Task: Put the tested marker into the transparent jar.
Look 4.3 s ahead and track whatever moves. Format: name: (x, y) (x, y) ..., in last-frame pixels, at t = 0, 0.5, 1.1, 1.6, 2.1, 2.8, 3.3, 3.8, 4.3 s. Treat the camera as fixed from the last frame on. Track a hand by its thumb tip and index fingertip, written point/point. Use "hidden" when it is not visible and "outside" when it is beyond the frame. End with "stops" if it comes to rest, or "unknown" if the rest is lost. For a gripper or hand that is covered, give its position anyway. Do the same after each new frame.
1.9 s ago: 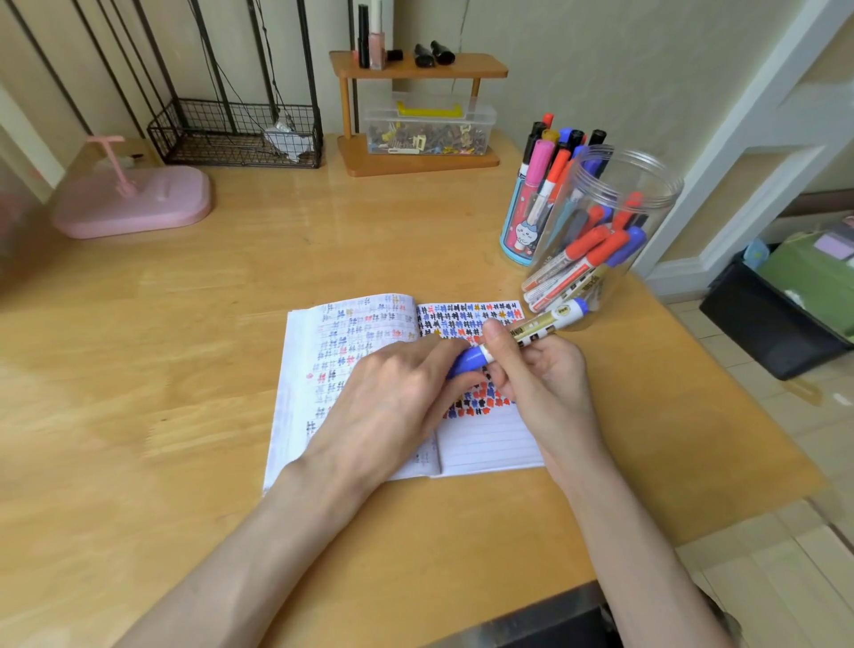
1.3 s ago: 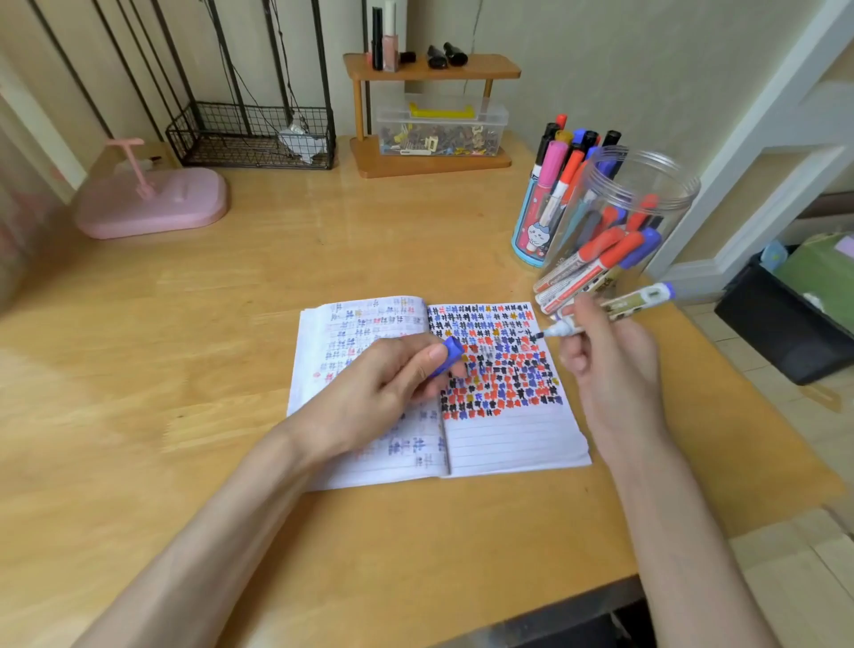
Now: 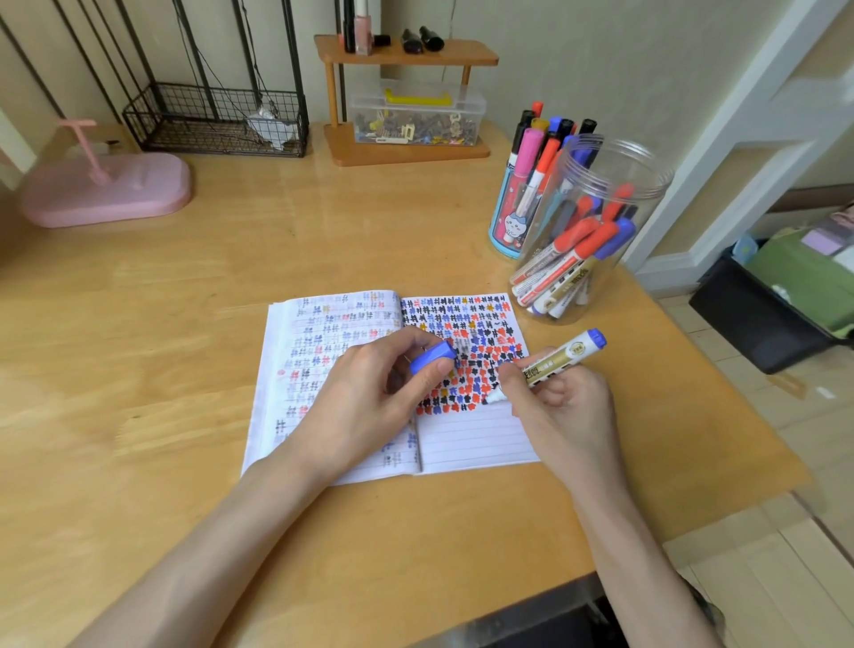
white marker with gold label and blue end: (547, 365) (547, 366) (568, 357) (521, 365) (517, 374) (620, 367) outside (851, 566) hidden
blue marker cap: (431, 357) (431, 359) (445, 368) (448, 371) (442, 373) (548, 374) (822, 488) (806, 573) hidden
left hand: (447, 360)/(444, 361) (448, 364)/(444, 362) (443, 383)/(451, 358) (453, 386)/(450, 365) (451, 382)/(457, 365) (526, 407)/(526, 376) (693, 444)/(716, 445) (703, 453)/(728, 457) (656, 421)/(684, 423)
right hand: (504, 367)/(507, 389) (502, 366)/(508, 387) (525, 348)/(529, 358) (517, 357)/(504, 359) (502, 375)/(502, 369) (622, 353)/(605, 357) outside outside (774, 438)/(790, 426)

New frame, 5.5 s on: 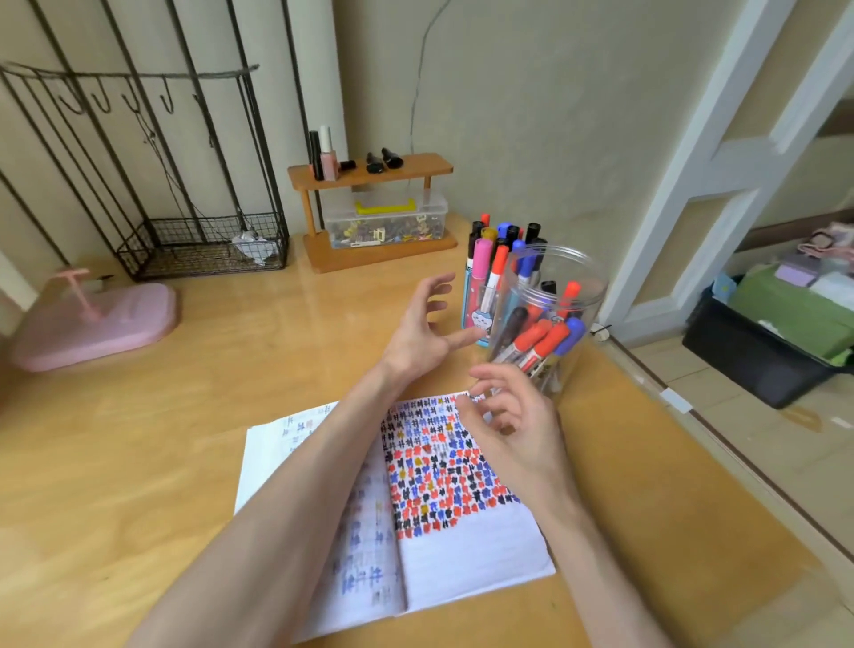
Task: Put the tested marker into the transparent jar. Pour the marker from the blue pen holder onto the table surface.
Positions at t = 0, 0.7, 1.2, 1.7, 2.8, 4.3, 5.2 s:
blue cartoon pen holder: (480, 307) (479, 309) (401, 325) (371, 342) (389, 327) (384, 346) (394, 343)
bunch of assorted markers: (499, 261) (495, 258) (387, 276) (328, 292) (320, 303) (300, 353) (298, 370)
pink marker: (479, 274) (476, 273) (365, 293) (305, 317) (296, 329) hidden hidden
left hand: (483, 335)/(454, 280) (499, 320)/(465, 261) (415, 335)/(364, 274) (380, 353)/(326, 300) (321, 324)/(264, 231) (307, 343)/(289, 321) (295, 409)/(299, 341)
right hand: (460, 400)/(470, 377) (458, 403)/(462, 383) (437, 382)/(443, 359) (389, 318)/(408, 306) (374, 362)/(401, 293) (370, 388)/(388, 301) (393, 390)/(396, 306)

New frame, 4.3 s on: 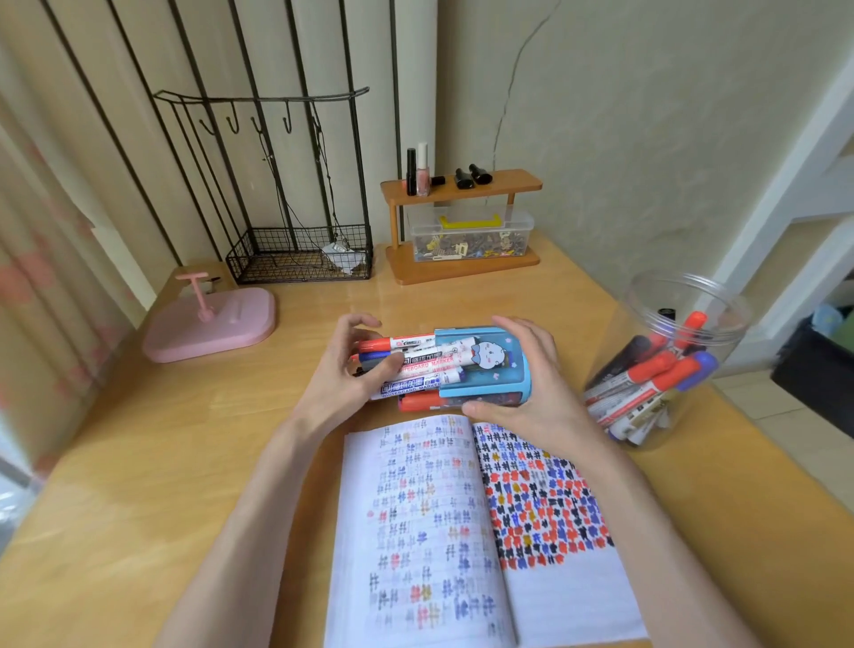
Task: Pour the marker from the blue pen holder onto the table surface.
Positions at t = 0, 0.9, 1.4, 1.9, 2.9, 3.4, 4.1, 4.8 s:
blue cartoon pen holder: (483, 366) (492, 363) (484, 363) (504, 359) (529, 332) (534, 326) (527, 333) (538, 339)
bunch of assorted markers: (407, 367) (396, 383) (403, 384) (392, 381) (386, 379) (388, 376) (361, 375) (361, 375)
pink marker: hidden hidden hidden (447, 392) (450, 371) stops
left hand: (408, 358)/(390, 334) (393, 421)/(391, 352) (443, 412)/(437, 342) (399, 411)/(406, 357) (393, 412)/(396, 352) (417, 418)/(411, 339) (455, 376)/(448, 336) (454, 382)/(451, 373)
right hand: (468, 407)/(490, 320) (487, 411)/(498, 326) (485, 409)/(491, 328) (498, 406)/(511, 324) (518, 379)/(544, 297) (513, 378)/(549, 294) (506, 384)/(539, 299) (515, 393)/(553, 301)

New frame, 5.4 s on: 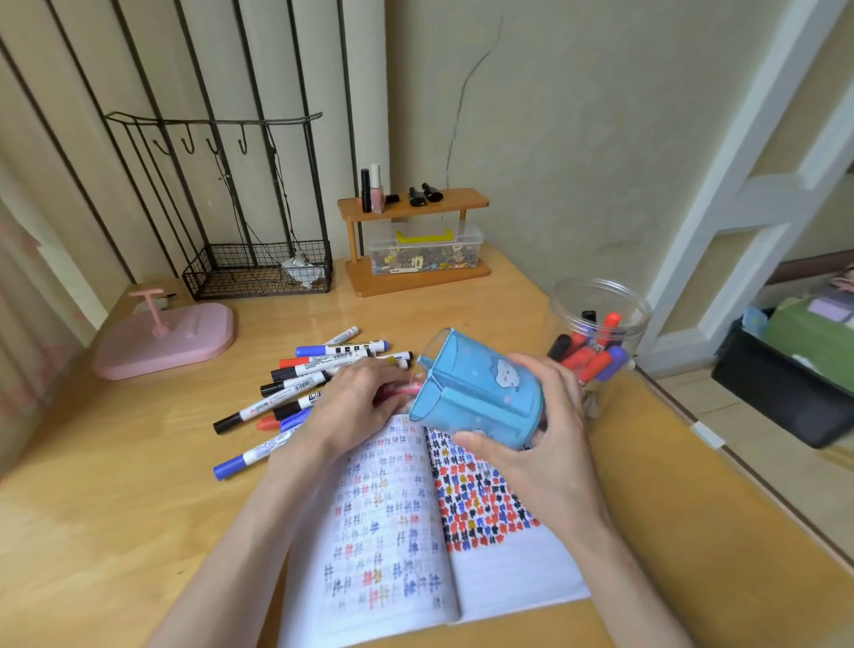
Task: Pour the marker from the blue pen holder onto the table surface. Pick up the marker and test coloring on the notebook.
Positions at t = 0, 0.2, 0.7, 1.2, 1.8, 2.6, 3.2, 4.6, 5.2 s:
blue cartoon pen holder: (480, 390) (449, 405) (459, 412) (473, 411) (456, 391) (479, 383) (547, 374) stops
transparent jar of markers: (594, 345) (594, 345) (594, 345) (586, 358) (502, 289) (485, 300) stops
white whiteboard marker with blue print: (263, 452) (263, 452) (263, 452) (263, 452) (263, 452) (263, 452) (263, 452) (303, 437) (386, 446)
left hand: (403, 395)/(412, 379) (407, 403)/(422, 373) (455, 370)/(446, 317) (482, 459)/(466, 353) (472, 431)/(445, 346) (497, 423)/(464, 338) (498, 470)/(486, 408) (302, 440)/(293, 431) (394, 464)/(384, 441)
right hand: (460, 440)/(498, 365) (485, 421)/(499, 392) (496, 446)/(494, 401) (525, 420)/(621, 352) (461, 339)/(521, 290) (475, 431)/(498, 334) (527, 406)/(577, 337) (423, 444)/(416, 396) (394, 436)/(394, 453)

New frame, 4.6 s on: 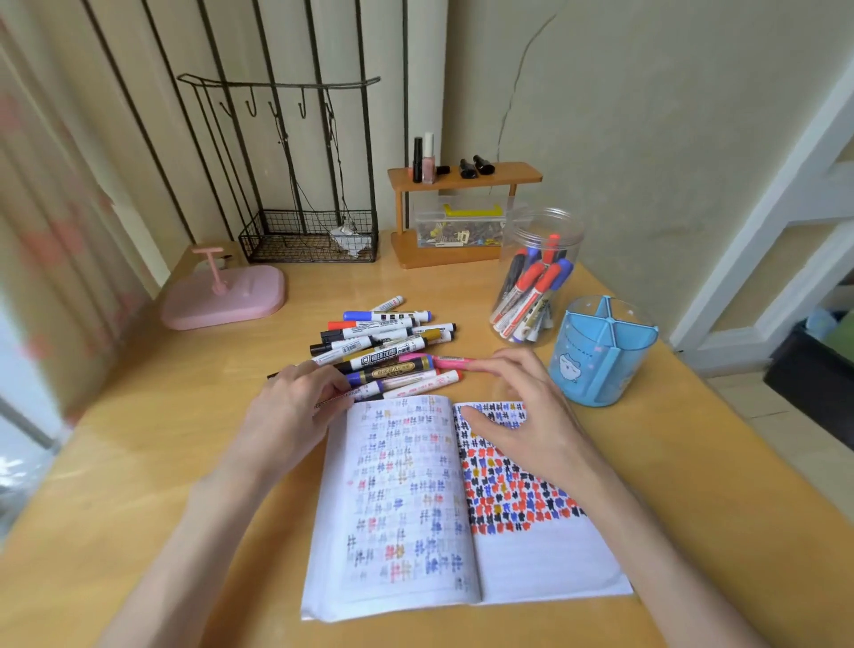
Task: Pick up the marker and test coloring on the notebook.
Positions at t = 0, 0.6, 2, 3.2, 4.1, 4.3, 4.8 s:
white whiteboard marker with blue print: (350, 395) (439, 404) (579, 465) (562, 456) (598, 483) (618, 489) (609, 488)
blue marker cap: hidden hidden (512, 484) (500, 479) (487, 471) stops
left hand: (347, 399)/(340, 389) (441, 425)/(432, 403) (521, 481)/(489, 492) (518, 480)/(495, 505) (500, 474)/(492, 470) (500, 481)/(495, 467) (500, 487)/(494, 471)
right hand: (467, 411)/(463, 363) (444, 397)/(442, 414) (556, 443)/(544, 490) (523, 440)/(524, 489) (554, 466)/(562, 508) (579, 470)/(574, 504) (561, 490)/(563, 499)

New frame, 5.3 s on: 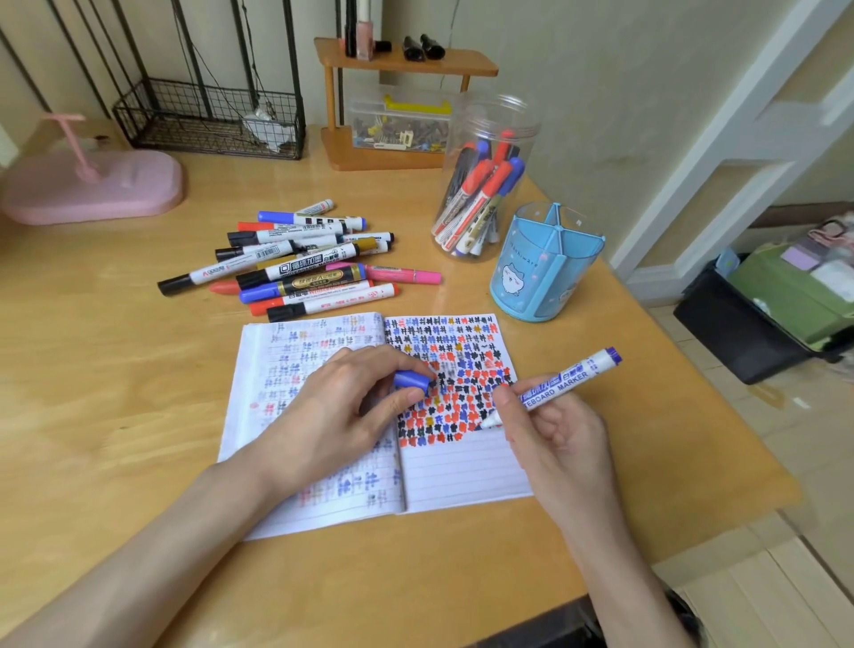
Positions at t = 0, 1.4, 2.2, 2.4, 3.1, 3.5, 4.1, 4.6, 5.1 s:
white whiteboard marker with blue print: (550, 387) (553, 391) (503, 370) (499, 375) (494, 371) (458, 323) (544, 222) (557, 209) (532, 230)
blue marker cap: (412, 382) (415, 381) (422, 375) (417, 377) (417, 377) (399, 354) (556, 209) (585, 171) (537, 206)
left hand: (424, 389)/(429, 376) (419, 387)/(435, 371) (426, 386)/(425, 368) (422, 379)/(428, 376) (422, 374)/(422, 388) (415, 350)/(400, 378) (398, 340)/(405, 358) (398, 354)/(408, 348) (391, 357)/(403, 347)
right hand: (500, 397)/(503, 402) (497, 398)/(499, 404) (475, 370)/(471, 366) (465, 378)/(464, 370) (455, 378)/(453, 372) (484, 336)/(523, 286) (534, 234)/(544, 218) (555, 203)/(563, 201) (514, 219)/(536, 192)

